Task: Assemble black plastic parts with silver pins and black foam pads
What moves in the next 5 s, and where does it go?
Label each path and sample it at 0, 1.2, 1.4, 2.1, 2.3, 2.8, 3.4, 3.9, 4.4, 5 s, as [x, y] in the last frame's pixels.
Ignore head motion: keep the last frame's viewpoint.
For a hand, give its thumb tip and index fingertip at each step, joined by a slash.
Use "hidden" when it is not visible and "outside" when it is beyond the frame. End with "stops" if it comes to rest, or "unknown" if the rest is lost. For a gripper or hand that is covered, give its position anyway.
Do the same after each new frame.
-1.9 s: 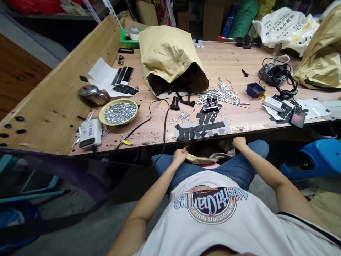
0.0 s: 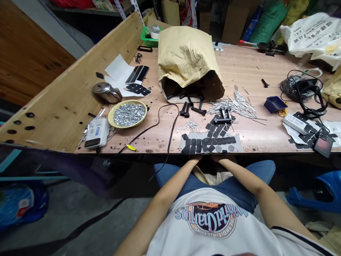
black plastic part with silver pin: [222, 120] [224, 127] [215, 129] [212, 140] [213, 139] [214, 141] [218, 137] [221, 139] [219, 141] [217, 147]
left hand: [203, 151]/[206, 149] [196, 128]/[196, 128] [198, 126]/[197, 127] [207, 133]/[207, 136] [207, 132]/[209, 136] [210, 136]/[210, 135] [199, 131]/[199, 131] [208, 145]/[209, 148] [209, 136]/[205, 133] [209, 141]/[206, 132]
right hand: [208, 163]/[207, 162] [221, 126]/[219, 120] [211, 130]/[208, 130] [208, 138]/[206, 143] [208, 138]/[207, 143] [210, 138]/[211, 145] [216, 135]/[215, 138] [220, 140]/[219, 140] [214, 140]/[215, 144] [212, 145]/[215, 150]

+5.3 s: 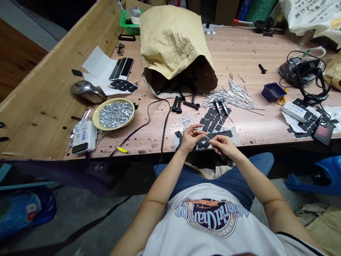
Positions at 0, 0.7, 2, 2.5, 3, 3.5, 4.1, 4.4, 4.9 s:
black plastic part with silver pin: [214, 142] [214, 140] [215, 141] [215, 142] [215, 142] [220, 144] [216, 144] [205, 159] hidden
left hand: [206, 135]/[202, 126] [205, 134]/[202, 123] [205, 139]/[207, 127] [206, 140]/[208, 128] [207, 141]/[211, 128] [200, 133]/[200, 127] [195, 129]/[195, 128] [192, 127]/[193, 126] [186, 121]/[187, 121]
right hand: [209, 140]/[212, 144] [209, 138]/[211, 143] [212, 141]/[211, 144] [211, 142]/[212, 144] [214, 142]/[212, 146] [221, 143]/[218, 145] [217, 144]/[215, 146] [208, 158]/[208, 162] [221, 119]/[218, 123]

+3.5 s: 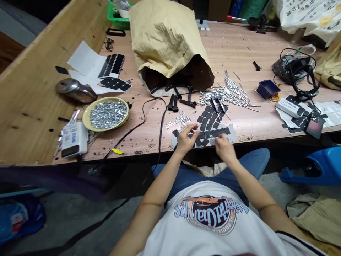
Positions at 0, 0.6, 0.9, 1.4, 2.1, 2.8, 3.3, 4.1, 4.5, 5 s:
black plastic part with silver pin: [217, 141] [214, 142] [203, 157] hidden hidden hidden hidden hidden hidden hidden
black plastic part with silver pin: [214, 103] [214, 103] [214, 103] [214, 103] [208, 121] [209, 129] [209, 129] [210, 130] [225, 132] [228, 132]
left hand: [199, 131]/[198, 125] [193, 127]/[193, 126] [190, 125]/[190, 124] [184, 119]/[185, 119] [196, 113]/[194, 115] [200, 121]/[201, 122] [201, 122]/[200, 123] [203, 119]/[204, 122] [205, 123]/[206, 121] [198, 122]/[200, 124]
right hand: [219, 140]/[216, 142] [215, 141]/[212, 143] [207, 156]/[206, 159] [218, 117]/[215, 120] [207, 121]/[202, 118] [204, 128]/[200, 128] [205, 128]/[201, 128] [205, 127]/[208, 130] [221, 128]/[221, 133] [223, 136]/[220, 140]

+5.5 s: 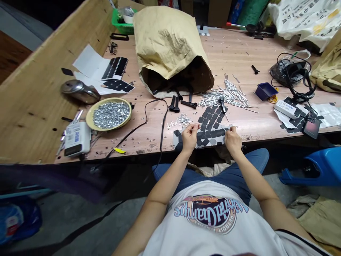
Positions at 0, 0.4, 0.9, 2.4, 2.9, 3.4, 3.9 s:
black plastic part with silver pin: [228, 132] [217, 142] hidden hidden hidden hidden hidden
black plastic part with silver pin: [223, 105] [223, 105] [223, 105] [207, 124] [207, 128] stops
left hand: [197, 124]/[199, 126] [197, 125]/[198, 127] [189, 124]/[191, 124] [200, 117]/[196, 117] [199, 119]/[194, 119] [199, 119]/[195, 119] [201, 122]/[195, 119]
right hand: [222, 137]/[219, 140] [213, 141]/[212, 144] [224, 119]/[217, 119] [205, 124]/[202, 124] [204, 127]/[201, 127] stops

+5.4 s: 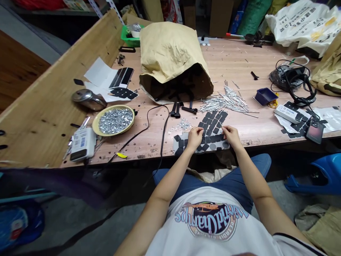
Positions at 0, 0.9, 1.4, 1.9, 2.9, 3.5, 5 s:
black plastic part with silver pin: [225, 132] [267, 139] [258, 145] [216, 142] [217, 142] [219, 148] [219, 152]
left hand: [202, 131]/[203, 131] [226, 128]/[228, 127] [243, 131]/[244, 132] [214, 130]/[209, 135] [214, 133]/[211, 128] [212, 133]/[211, 137] [193, 126]/[195, 125]
right hand: [220, 126]/[220, 129] [266, 126]/[266, 129] [257, 134]/[254, 135] [213, 140]/[210, 141] [214, 138]/[213, 141] [215, 149]/[210, 142] [215, 149]/[211, 145]

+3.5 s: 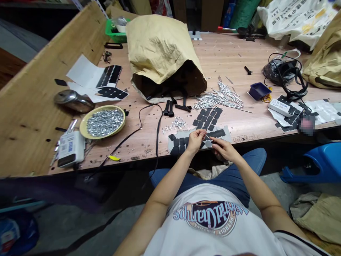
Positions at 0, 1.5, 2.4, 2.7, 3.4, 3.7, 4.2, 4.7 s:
black plastic part with silver pin: [215, 144] [215, 149] [214, 146] [213, 142] [211, 147] [211, 148] [205, 164] hidden
left hand: [208, 130]/[206, 134] [188, 124]/[190, 123] [184, 122]/[184, 123] [203, 130]/[201, 133] [206, 135]/[203, 138] [204, 136]/[204, 139] [184, 102]/[182, 103] [183, 108]/[182, 100]
right hand: [211, 146]/[206, 139] [211, 146]/[208, 142] [207, 150]/[200, 147] [208, 140]/[203, 135] [208, 146]/[205, 143] [209, 145]/[204, 143] [206, 169]/[202, 165] [217, 110]/[215, 112]

